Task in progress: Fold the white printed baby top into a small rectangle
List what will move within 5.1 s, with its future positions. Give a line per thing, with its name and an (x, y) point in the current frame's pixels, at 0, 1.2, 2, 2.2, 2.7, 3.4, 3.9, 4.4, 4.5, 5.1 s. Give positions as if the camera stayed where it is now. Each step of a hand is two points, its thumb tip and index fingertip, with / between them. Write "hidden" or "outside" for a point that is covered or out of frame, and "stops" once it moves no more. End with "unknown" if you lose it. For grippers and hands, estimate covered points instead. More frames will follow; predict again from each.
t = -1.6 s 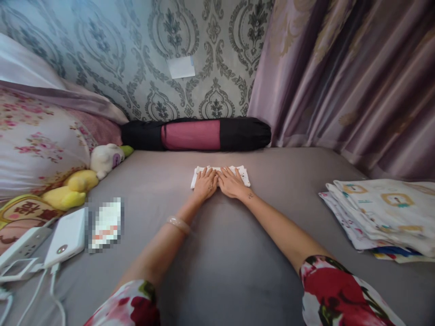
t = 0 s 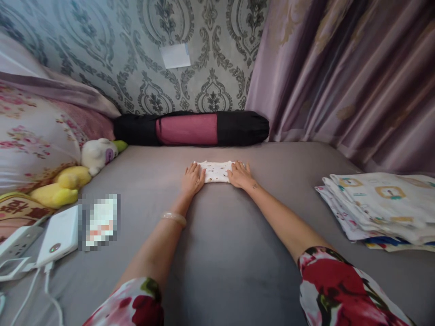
left hand: (204, 171)/(202, 166) (201, 172)/(201, 168) (194, 171)/(198, 166) (189, 171)/(193, 164) (184, 169)/(186, 161) (183, 166)/(186, 161) (195, 168)/(199, 164) (201, 172)/(203, 166) stops
right hand: (228, 171)/(233, 163) (214, 171)/(215, 166) (205, 173)/(206, 166) (199, 171)/(201, 165) (195, 171)/(198, 165) (190, 171)/(192, 164) (197, 172)/(197, 168) (208, 172)/(208, 166) (208, 173)/(208, 167) (217, 171)/(217, 165)

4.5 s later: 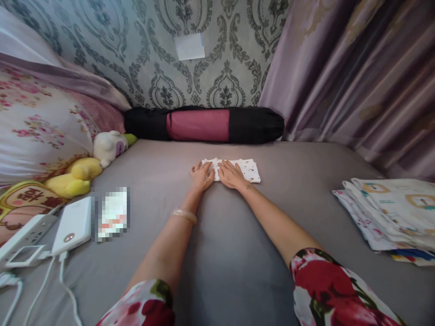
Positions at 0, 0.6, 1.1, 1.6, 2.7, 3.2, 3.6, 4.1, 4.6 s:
white printed baby top: (230, 170) (230, 170) (230, 170) (228, 171) (230, 171) (239, 167) (243, 188) (239, 197) (239, 197)
left hand: (213, 170)/(214, 163) (213, 171)/(214, 164) (213, 172)/(214, 165) (213, 171)/(215, 166) (209, 164)/(210, 162) (212, 162)/(215, 159) (209, 187)/(217, 185) (209, 208)/(219, 201) (232, 188)/(230, 178)
right hand: (219, 171)/(218, 164) (228, 169)/(227, 163) (234, 168)/(234, 161) (237, 169)/(238, 162) (251, 166)/(247, 164) (269, 163)/(260, 159) (274, 192)/(262, 188) (276, 210)/(260, 206) (236, 189)/(233, 180)

